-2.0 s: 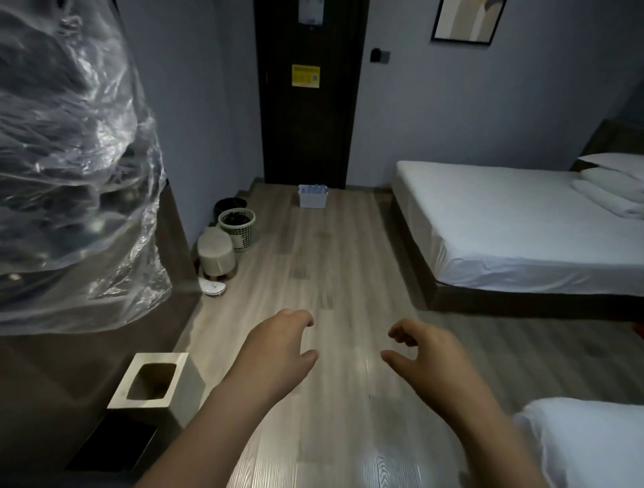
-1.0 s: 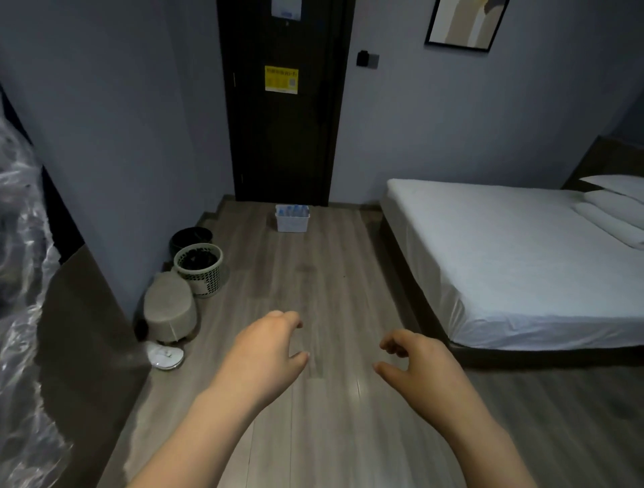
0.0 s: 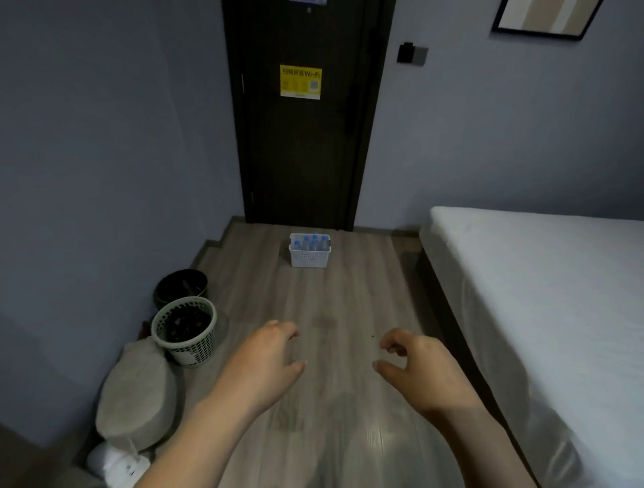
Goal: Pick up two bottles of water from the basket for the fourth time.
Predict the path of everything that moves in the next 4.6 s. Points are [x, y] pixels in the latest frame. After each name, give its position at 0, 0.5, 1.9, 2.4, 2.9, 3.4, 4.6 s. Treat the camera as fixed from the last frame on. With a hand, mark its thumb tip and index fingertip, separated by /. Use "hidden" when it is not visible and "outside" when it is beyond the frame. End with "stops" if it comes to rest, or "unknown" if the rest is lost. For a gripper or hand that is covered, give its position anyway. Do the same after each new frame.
left hand: [308, 354]/[303, 327] [283, 234]/[282, 224] [296, 152]/[297, 150] [311, 159]/[310, 159] [313, 179]/[311, 179] [308, 211]/[306, 210] [309, 241]/[309, 237]
right hand: [372, 358]/[375, 338] [322, 243]/[326, 234] [317, 158]/[320, 157] [333, 163]/[334, 161] [333, 179]/[334, 180] [326, 209]/[327, 209] [321, 239]/[322, 237]

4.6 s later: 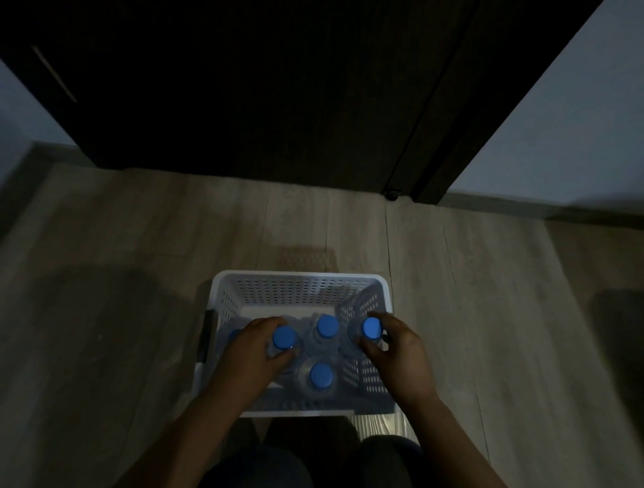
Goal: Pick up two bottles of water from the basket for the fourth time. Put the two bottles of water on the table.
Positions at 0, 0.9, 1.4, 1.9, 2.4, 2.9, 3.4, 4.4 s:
blue-capped water bottle: [285, 347] [276, 310] hidden hidden hidden hidden hidden hidden
blue-capped water bottle: [362, 335] [382, 305] hidden hidden hidden hidden hidden hidden
left hand: [295, 348]/[294, 326] [288, 310]/[283, 279] unknown
right hand: [358, 339]/[361, 318] [395, 305]/[415, 268] unknown

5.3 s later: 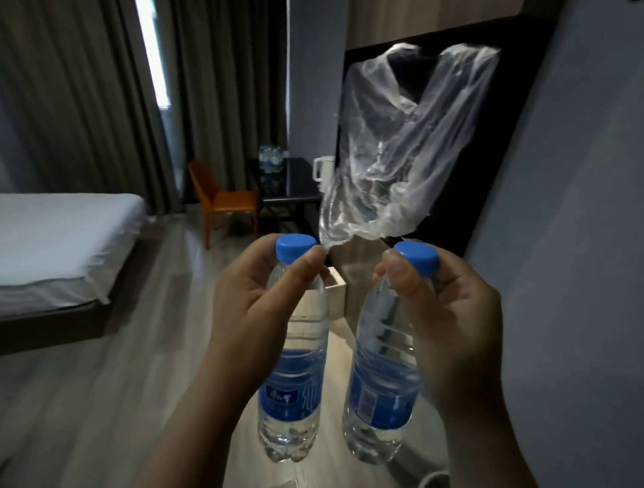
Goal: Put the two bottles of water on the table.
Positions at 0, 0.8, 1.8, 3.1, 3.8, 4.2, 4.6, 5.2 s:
blue-capped water bottle: [294, 352] [211, 221] [244, 152] [244, 125] [233, 122] [232, 120] [242, 119] [247, 129]
blue-capped water bottle: [386, 357] [254, 220] [265, 149] [256, 123] [245, 121] [242, 117] [252, 119] [255, 127]
left hand: [320, 253]/[325, 264] [217, 176]/[224, 185] [247, 129]/[248, 137] [246, 113]/[247, 117] [234, 113]/[236, 116] [234, 112]/[236, 115] [245, 113]/[245, 115] [252, 124]/[252, 126]
right hand: [394, 259]/[384, 264] [249, 178]/[250, 183] [264, 128]/[263, 131] [256, 111]/[256, 113] [245, 112]/[245, 115] [245, 110]/[245, 111] [254, 112]/[255, 114] [258, 125]/[259, 124]

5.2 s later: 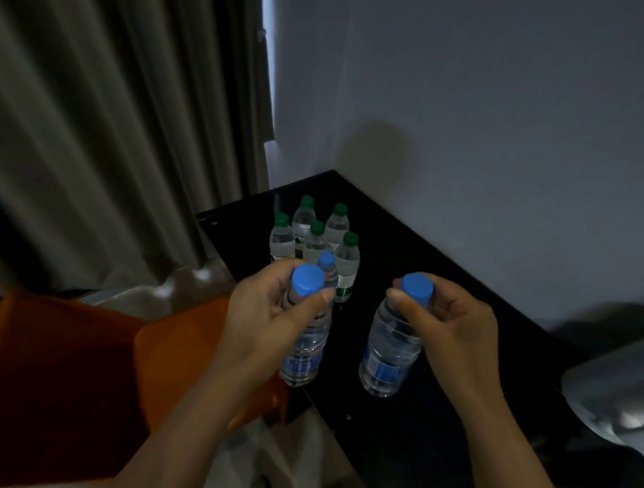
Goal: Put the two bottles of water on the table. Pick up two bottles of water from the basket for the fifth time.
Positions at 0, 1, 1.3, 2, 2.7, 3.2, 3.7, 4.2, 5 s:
blue-capped water bottle: [305, 330] [315, 318] [322, 318] stops
blue-capped water bottle: [394, 338] [367, 331] [372, 323] [359, 292] [359, 296] stops
left hand: [334, 290]/[327, 281] [327, 302]/[327, 285] [334, 299]/[334, 283] [334, 297]/[333, 287] [334, 299]/[333, 286] [333, 295]/[332, 286] [310, 316]/[304, 291] [294, 328]/[293, 307] [402, 466]/[425, 442]
right hand: [395, 295]/[397, 283] [366, 310]/[374, 290] [370, 305]/[380, 285] [357, 274]/[358, 260] [357, 278]/[363, 264] [376, 313]/[385, 295] [371, 322]/[374, 307] [363, 331]/[368, 312] outside

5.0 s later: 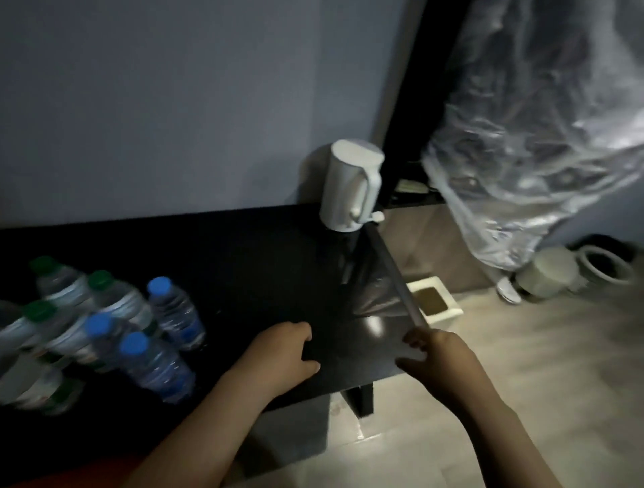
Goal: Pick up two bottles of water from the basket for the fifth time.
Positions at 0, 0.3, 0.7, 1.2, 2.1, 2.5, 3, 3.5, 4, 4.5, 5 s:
left hand: [323, 359]/[317, 331] [431, 372]/[424, 345] [574, 413]/[560, 381] outside outside outside outside outside outside outside outside
right hand: [396, 360]/[400, 340] [504, 408]/[507, 388] outside outside outside outside outside outside outside outside outside

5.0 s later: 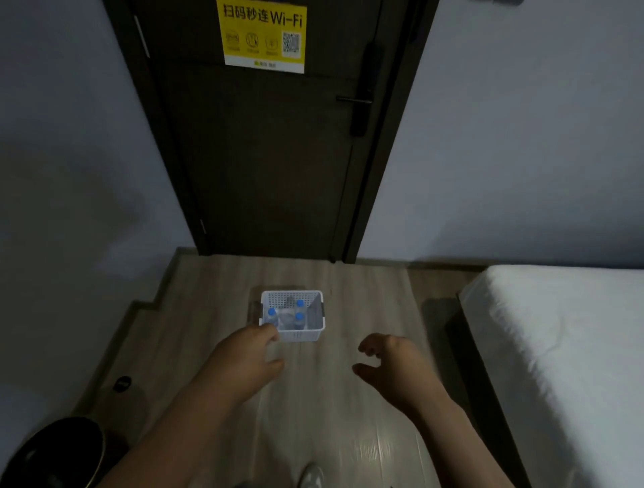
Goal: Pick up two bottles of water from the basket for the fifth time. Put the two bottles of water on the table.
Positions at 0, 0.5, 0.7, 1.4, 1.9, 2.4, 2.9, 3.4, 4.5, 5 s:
blue-capped water bottle: [299, 322] [299, 322] [299, 322] [299, 322] [299, 322] [299, 322] [299, 322] [297, 320] [292, 271] [294, 201]
blue-capped water bottle: [300, 307] [300, 307] [300, 307] [300, 307] [300, 307] [300, 307] [299, 306] [303, 306] [315, 267] [326, 186]
left hand: [284, 359]/[279, 342] [280, 277]/[275, 272] [274, 259]/[269, 256] [288, 277]/[285, 276] [294, 305]/[292, 301] [296, 320]/[293, 314] [300, 322]/[297, 313] [302, 319]/[298, 314] [295, 260]/[291, 258] [299, 178]/[295, 179]
right hand: [351, 365]/[355, 344] [334, 287]/[337, 278] [324, 266]/[327, 261] [322, 266]/[323, 261] [310, 294]/[312, 290] [304, 307]/[305, 300] [301, 306]/[298, 300] [304, 305]/[304, 300] [317, 262]/[318, 256] [330, 177]/[332, 172]

